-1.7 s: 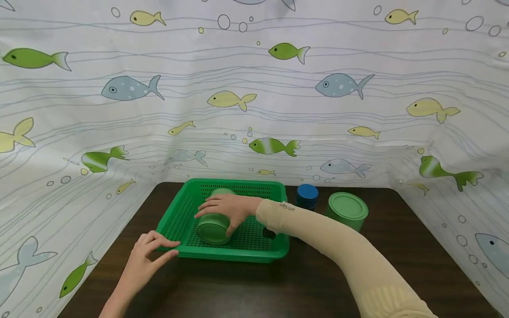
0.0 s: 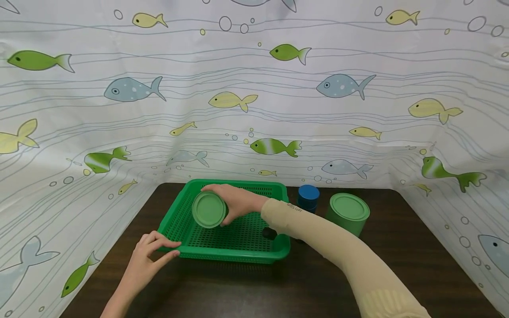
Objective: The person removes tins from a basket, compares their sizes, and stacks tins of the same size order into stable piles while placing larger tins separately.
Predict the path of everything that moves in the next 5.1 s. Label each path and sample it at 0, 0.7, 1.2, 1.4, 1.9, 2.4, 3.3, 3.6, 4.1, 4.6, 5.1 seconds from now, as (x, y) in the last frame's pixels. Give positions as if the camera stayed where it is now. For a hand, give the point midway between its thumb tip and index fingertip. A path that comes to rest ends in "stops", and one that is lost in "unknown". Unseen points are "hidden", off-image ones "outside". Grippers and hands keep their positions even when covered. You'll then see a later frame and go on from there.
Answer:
large light green tin: (216, 208) (226, 199) (230, 196) (231, 192) (235, 176) (250, 161) (306, 142) (332, 139) (365, 155) (388, 167) (398, 189)
right hand: (204, 209) (215, 195) (223, 187) (226, 182) (232, 163) (249, 143) (308, 123) (338, 120) (374, 136) (398, 151) (410, 173)

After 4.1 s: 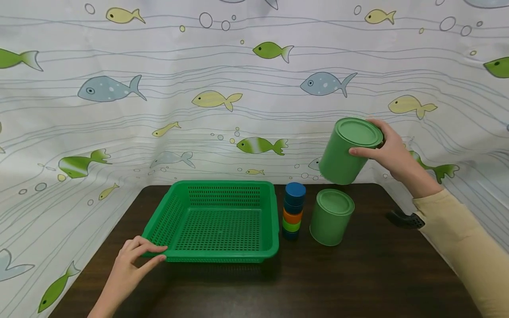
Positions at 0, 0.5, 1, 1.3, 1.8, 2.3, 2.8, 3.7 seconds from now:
large light green tin: (348, 151) (371, 162) (380, 184) (381, 193) (377, 208) (373, 215) stops
right hand: (357, 132) (380, 146) (391, 168) (390, 178) (384, 193) (381, 203) stops

